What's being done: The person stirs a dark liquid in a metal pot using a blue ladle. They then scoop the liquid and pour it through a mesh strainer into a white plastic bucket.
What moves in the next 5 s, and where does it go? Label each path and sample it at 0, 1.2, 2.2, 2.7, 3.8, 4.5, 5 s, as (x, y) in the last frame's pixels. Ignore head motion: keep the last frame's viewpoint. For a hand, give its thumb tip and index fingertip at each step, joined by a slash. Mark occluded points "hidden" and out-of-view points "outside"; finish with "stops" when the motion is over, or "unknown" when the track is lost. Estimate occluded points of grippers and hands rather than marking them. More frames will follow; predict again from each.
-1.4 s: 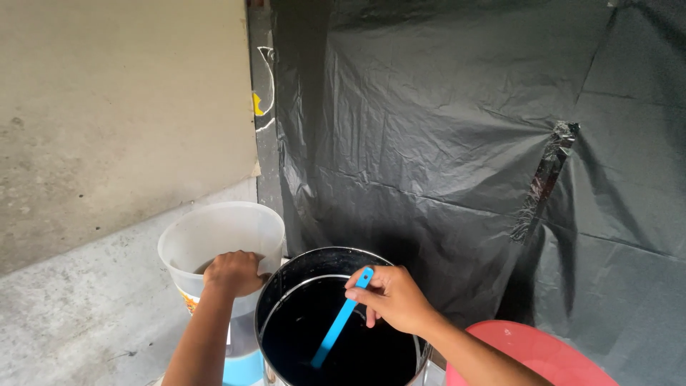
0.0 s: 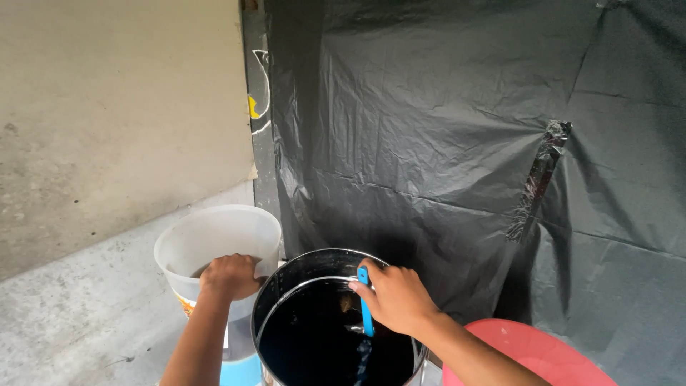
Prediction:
blue plastic ladle: (368, 320) (334, 320) (353, 301) (374, 321) (336, 317) (349, 287) (375, 300)
right hand: (353, 284)/(367, 278) (349, 279)/(344, 285) (358, 277)/(363, 276) (360, 275)/(382, 282) (359, 268)/(358, 278) (374, 257)/(376, 259) (374, 258)/(385, 247)

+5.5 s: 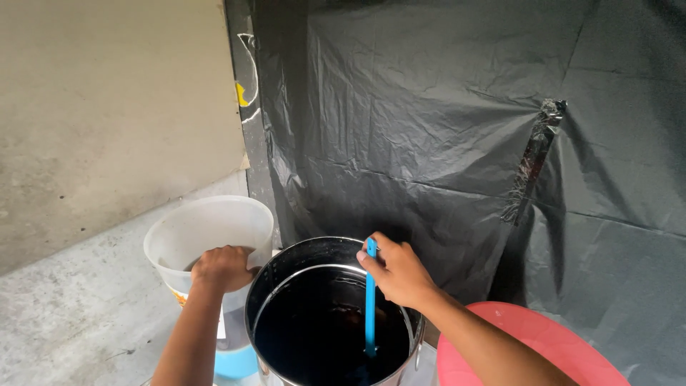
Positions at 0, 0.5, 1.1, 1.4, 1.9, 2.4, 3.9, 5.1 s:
blue plastic ladle: (370, 316) (337, 316) (331, 281) (348, 277) (370, 297) (370, 317) (342, 282) (366, 318)
right hand: (362, 257)/(363, 261) (356, 262)/(357, 262) (364, 249)/(366, 248) (367, 252)/(374, 245) (363, 255)/(365, 244) (360, 268)/(357, 263) (355, 257)/(361, 251) (360, 257)/(364, 261)

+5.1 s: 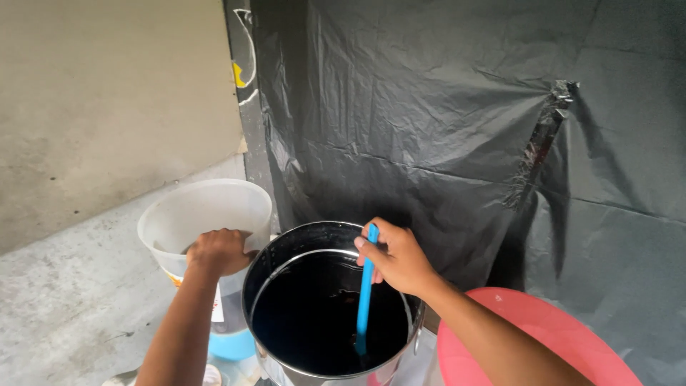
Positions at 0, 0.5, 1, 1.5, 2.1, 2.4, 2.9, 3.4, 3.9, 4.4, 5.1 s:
blue plastic ladle: (364, 303) (332, 295) (329, 270) (341, 274) (344, 277) (345, 280) (327, 293) (314, 284) (321, 295) (326, 309) (300, 287)
left hand: (254, 252)/(234, 246) (253, 253)/(233, 247) (257, 255)/(249, 233) (255, 252)/(245, 233) (255, 254)/(248, 235) (257, 254)/(247, 235) (248, 267)/(247, 236) (244, 276)/(252, 233) (241, 274)/(248, 230) (237, 274)/(249, 233) (229, 276)/(242, 233)
right hand: (359, 242)/(363, 246) (348, 244)/(352, 242) (356, 236)/(358, 234) (341, 273)/(340, 272) (320, 319)/(322, 315) (322, 327)/(319, 319) outside (336, 313)/(335, 308) (323, 335)/(306, 334) outside outside

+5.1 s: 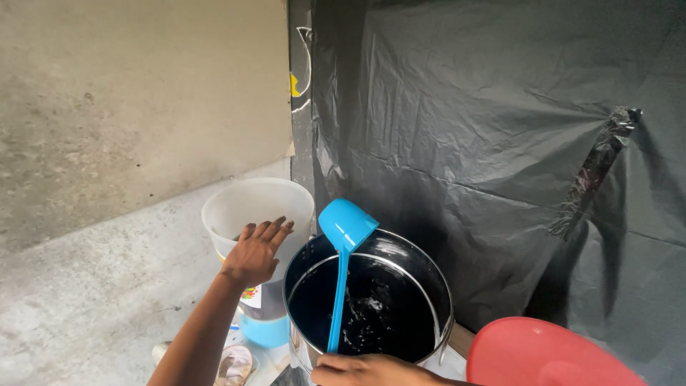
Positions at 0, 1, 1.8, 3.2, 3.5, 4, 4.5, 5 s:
blue plastic ladle: (342, 273) (366, 273) (361, 290) (393, 247) (400, 245) (340, 198) (270, 232) (250, 235)
left hand: (275, 260)/(291, 223) (278, 275)/(288, 228) (264, 273)/(287, 230) (242, 275)/(260, 247) (232, 270)/(245, 250) (227, 302)/(214, 263) outside/(208, 368) outside/(226, 372)
right hand: outside (355, 287)/(352, 277) (367, 315)/(366, 315) (471, 220)/(451, 224) (481, 225)/(458, 231) (405, 187)/(388, 184) (274, 226)/(274, 225) (208, 341)/(235, 299)

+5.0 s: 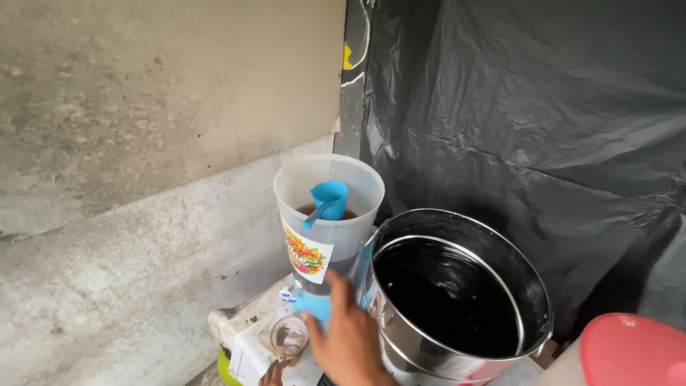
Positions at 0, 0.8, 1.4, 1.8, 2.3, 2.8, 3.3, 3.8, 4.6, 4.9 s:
blue plastic ladle: (323, 207) (323, 207) (323, 207) (323, 207) (323, 207) (323, 207) (323, 207) (323, 207) (341, 203) (337, 203)
cloth mesh strainer with wire handle: (289, 336) (289, 336) (289, 333) (286, 330) (279, 333) (275, 329) (274, 315) (279, 297) (276, 205) (293, 152)
left hand: (298, 377)/(285, 341) outside/(286, 373) (293, 384)/(292, 376) outside/(294, 380) outside/(296, 383) (284, 372)/(288, 371) (275, 364)/(285, 357) (276, 348)/(287, 352) (264, 260)/(274, 268) (273, 205)/(283, 208)
right hand: (305, 314)/(329, 274) outside/(298, 368) (291, 359)/(287, 375) (286, 360)/(281, 361) (283, 366)/(280, 364) (277, 365)/(272, 363) (273, 357)/(268, 369) (277, 344)/(282, 359) (329, 213)/(343, 218) (339, 211)/(352, 210)

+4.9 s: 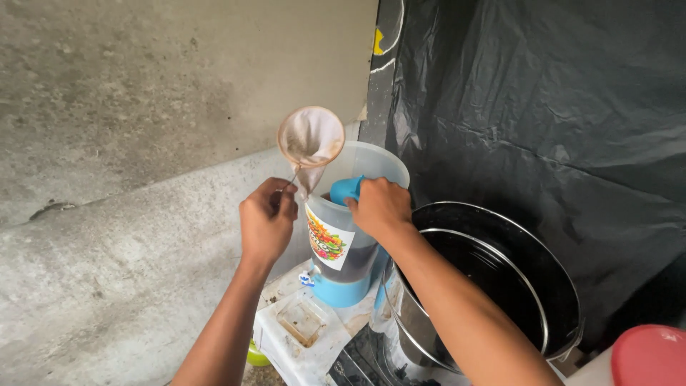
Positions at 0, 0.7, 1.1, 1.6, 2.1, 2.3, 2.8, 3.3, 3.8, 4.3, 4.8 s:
blue plastic ladle: (353, 192) (374, 189) (394, 174) (415, 173) (437, 167) (463, 181) (475, 260) (455, 282) (457, 269) (493, 253) (479, 191)
cloth mesh strainer with wire handle: (311, 138) (335, 137) (326, 151) (341, 176) (343, 168) (353, 167) (351, 169) (350, 169) (359, 175) (361, 175) (355, 177)
left hand: (288, 189)/(297, 193) (313, 179)/(320, 180) (306, 191)/(312, 191) (324, 208)/(328, 209) (329, 203)/(326, 205) (336, 199)/(332, 199) (332, 193)/(330, 196) (334, 200)/(332, 196) (334, 204)/(338, 196) (329, 199)/(333, 195) (322, 203)/(325, 198)
right hand: (353, 199)/(367, 199) (414, 186)/(422, 196) (437, 186)/(445, 211) (463, 201)/(469, 228) (501, 204)/(489, 216) (556, 213)/(551, 230) (567, 283)/(568, 288) (542, 306)/(544, 317) (546, 288)/(544, 298) (587, 267)/(600, 289) (572, 196)/(577, 220)

